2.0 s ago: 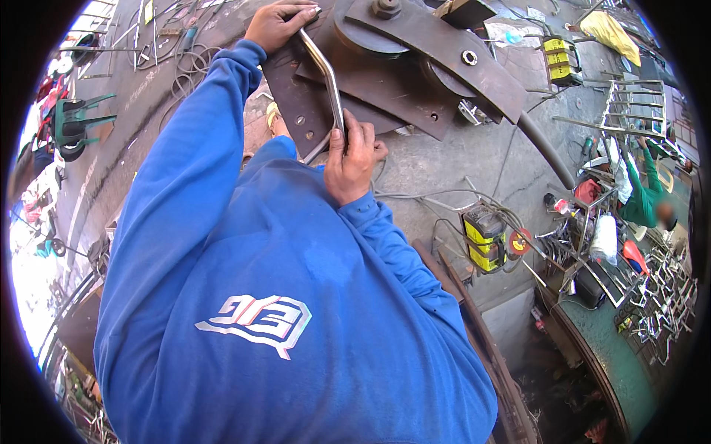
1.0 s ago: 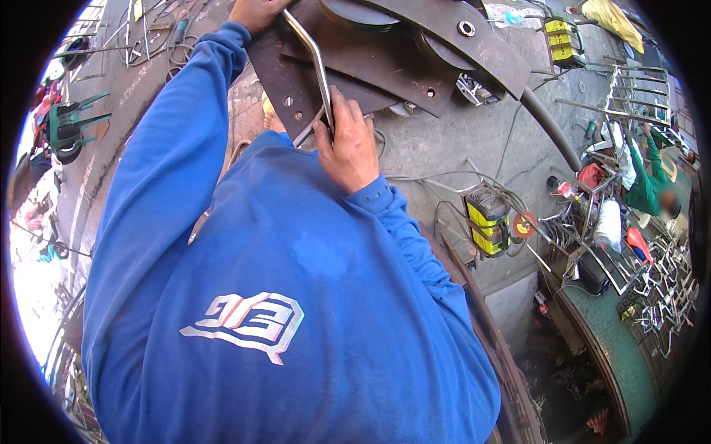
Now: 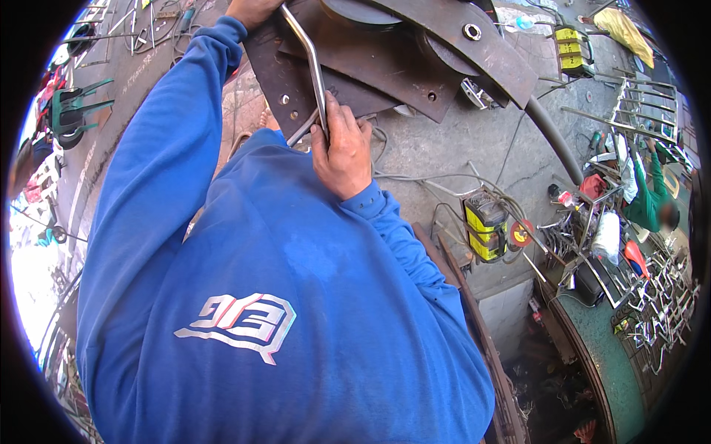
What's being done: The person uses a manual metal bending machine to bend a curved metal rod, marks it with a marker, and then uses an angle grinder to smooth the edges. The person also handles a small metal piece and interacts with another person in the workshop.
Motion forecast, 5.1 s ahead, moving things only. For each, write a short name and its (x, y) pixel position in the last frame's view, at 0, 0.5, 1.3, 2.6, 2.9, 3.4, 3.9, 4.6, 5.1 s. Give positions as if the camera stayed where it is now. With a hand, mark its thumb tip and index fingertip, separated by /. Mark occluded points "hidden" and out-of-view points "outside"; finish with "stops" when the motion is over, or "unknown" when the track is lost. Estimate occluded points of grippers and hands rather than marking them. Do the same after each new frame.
bent steel rod with one straight end: (313, 60) (316, 59) (315, 58) (289, 83) (242, 124) (232, 112) (356, 56) (366, 10) (336, 63)
steel rod bent at both ends: (302, 129) (302, 129) (302, 129) (302, 129) (302, 129) (302, 129) (302, 129) (326, 94) (316, 60)
left hand: outside outside outside (240, 51)/(247, 40) (213, 93)/(224, 89) (190, 85)/(200, 73) (318, 19)/(333, 13) outside (296, 24)/(314, 14)
right hand: (318, 132)/(332, 94) (317, 131)/(332, 94) (317, 132)/(333, 92) (305, 159)/(313, 141) (257, 174)/(268, 167) (255, 164)/(271, 151) (372, 126)/(385, 121) (291, 119)/(289, 117) (424, 167)/(437, 167)

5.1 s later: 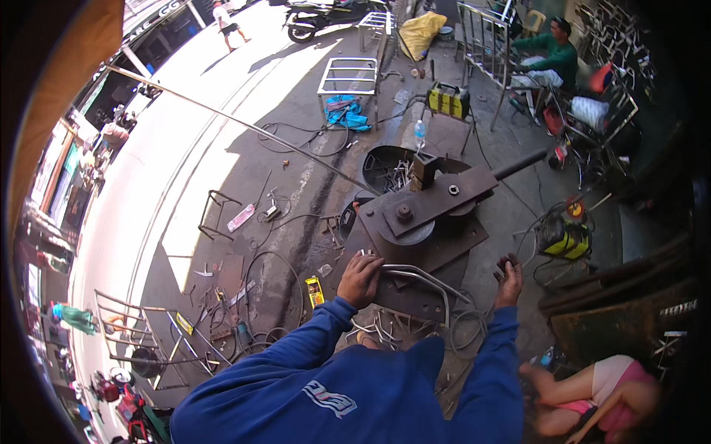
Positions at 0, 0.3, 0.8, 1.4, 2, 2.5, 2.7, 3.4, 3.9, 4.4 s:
bent steel rod with one straight end: (420, 272) (423, 271) (416, 277) (413, 267) (410, 280) (409, 282) (410, 281) (407, 287) stops
steel rod bent at both ends: (417, 277) (416, 281) (421, 278) (414, 275) (445, 316) (444, 316) (445, 315) (442, 322) stops
white marker pen: hidden hidden hidden (530, 274) (456, 313) (453, 310) (452, 308) (451, 316) (465, 303) (579, 278)
black marker cap: hidden hidden hidden (526, 301) hidden hidden hidden hidden hidden (599, 307)
left hand: (378, 273)/(382, 260) (381, 271)/(385, 258) (371, 274)/(374, 264) (357, 259)/(351, 257) (366, 256)/(361, 256) (366, 259)/(359, 255) stops
right hand: (504, 265)/(507, 257) (464, 210)/(461, 197) (441, 221)/(436, 203) (528, 254)/(520, 253) (455, 316)/(451, 304) (454, 315)/(439, 291) (454, 314)/(438, 290) (453, 322)/(435, 296) (459, 308)/(448, 286) (574, 240)/(577, 265)

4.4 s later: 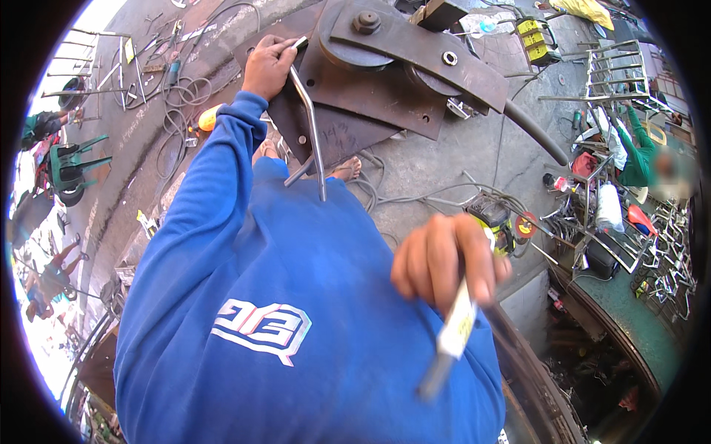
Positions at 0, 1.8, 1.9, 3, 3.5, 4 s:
white marker pen: (460, 316) (307, 194) (306, 194) (384, 156) (362, 167) (359, 168)
right hand: (507, 272)/(477, 304) (311, 200)/(318, 147) (308, 200)/(317, 147) (393, 141)/(364, 145) (337, 163)/(337, 157) (334, 165)/(334, 158)

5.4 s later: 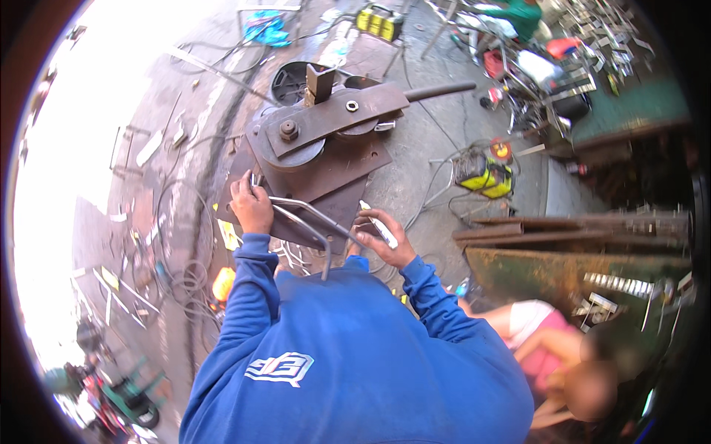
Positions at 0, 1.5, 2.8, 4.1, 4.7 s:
bent steel rod with one straight end: (312, 209) (310, 193) stops
white marker pen: (379, 225) (358, 315) (264, 340) (331, 159) (335, 160)
black marker cap: hidden (238, 284) (237, 317) (352, 156) (345, 168)
left hand: (256, 185)/(249, 169) (245, 290)/(249, 279) (231, 296)/(245, 307) (314, 271)/(306, 261) (304, 261)/(303, 259)
right hand: (363, 231)/(363, 214) (358, 302)/(347, 289) (244, 325)/(245, 320) (350, 163)/(349, 150) (330, 171)/(345, 156)

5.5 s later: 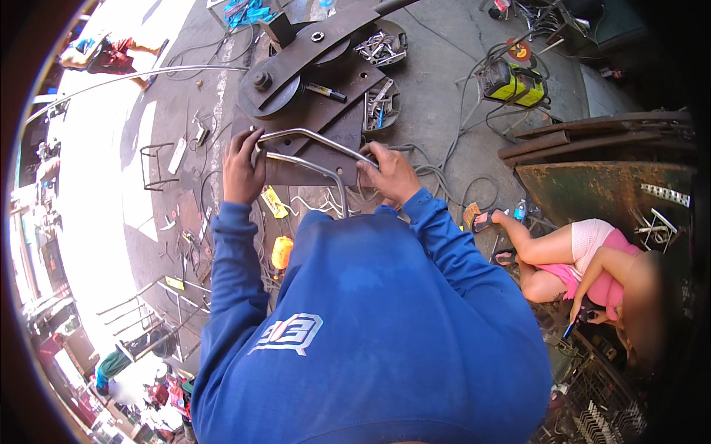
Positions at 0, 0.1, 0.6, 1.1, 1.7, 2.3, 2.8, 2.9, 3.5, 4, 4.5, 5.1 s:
bent steel rod with one straight end: (309, 133) (310, 128) (297, 223) (329, 252) (361, 240) (304, 216) (300, 199) (300, 197) (346, 175) (348, 176) (349, 177) (342, 184)
long grey metal pipe: hidden hidden hidden hidden hidden (367, 158) (441, 212) (449, 224) (451, 204) (474, 218) (452, 204) (451, 198)
left hand: (262, 151)/(262, 133) (264, 139)/(267, 122) (254, 213)/(252, 207) (277, 225)/(303, 235) (324, 239)/(322, 243) (293, 246)/(296, 250) (291, 219)/(292, 221) (293, 213)/(293, 214) (304, 191)/(302, 195) (308, 177)/(306, 175) (313, 190)/(312, 184) (302, 202)/(298, 197)
right hand: (361, 164)/(366, 157) (362, 155)/(367, 149) (377, 245)/(385, 231) (384, 253)/(388, 247) (404, 239)/(406, 234) (376, 140)/(374, 144) (458, 248)/(461, 247) (467, 267)/(472, 263) (494, 243)/(501, 243) (504, 239)/(509, 231) (503, 219)/(509, 216) (503, 204)/(512, 201)

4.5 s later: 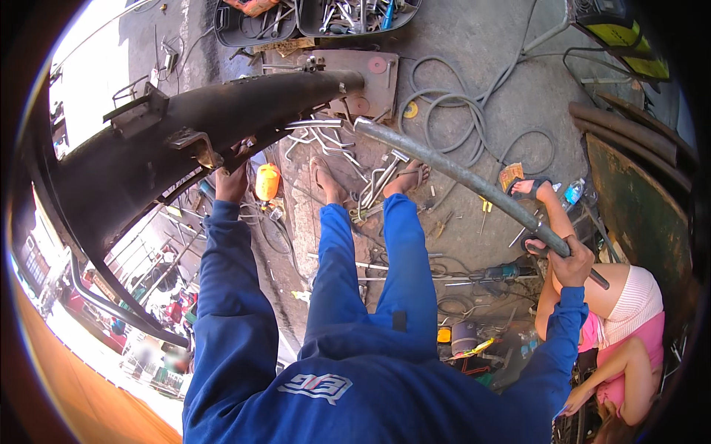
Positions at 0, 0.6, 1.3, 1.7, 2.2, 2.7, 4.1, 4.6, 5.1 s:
long grey metal pipe: (483, 186) (485, 178) (484, 168) (470, 152) (463, 145) (460, 139) (455, 116) (426, 120) (432, 128)
left hand: (243, 154)/(244, 142) (241, 163)/(239, 153) (235, 165)/(234, 158) (238, 159)/(237, 151) (242, 169)/(242, 160) (248, 163)/(249, 161) (253, 154)/(264, 151) (313, 202)/(324, 195) (245, 166)/(250, 150)
right hand: (553, 249)/(564, 248) (564, 228)/(578, 233) (576, 200)/(585, 206) (563, 187)/(572, 182) (560, 179)/(567, 173) (552, 169)/(561, 165) (557, 167)/(562, 150) (525, 165)/(547, 147) (536, 176)/(560, 166)

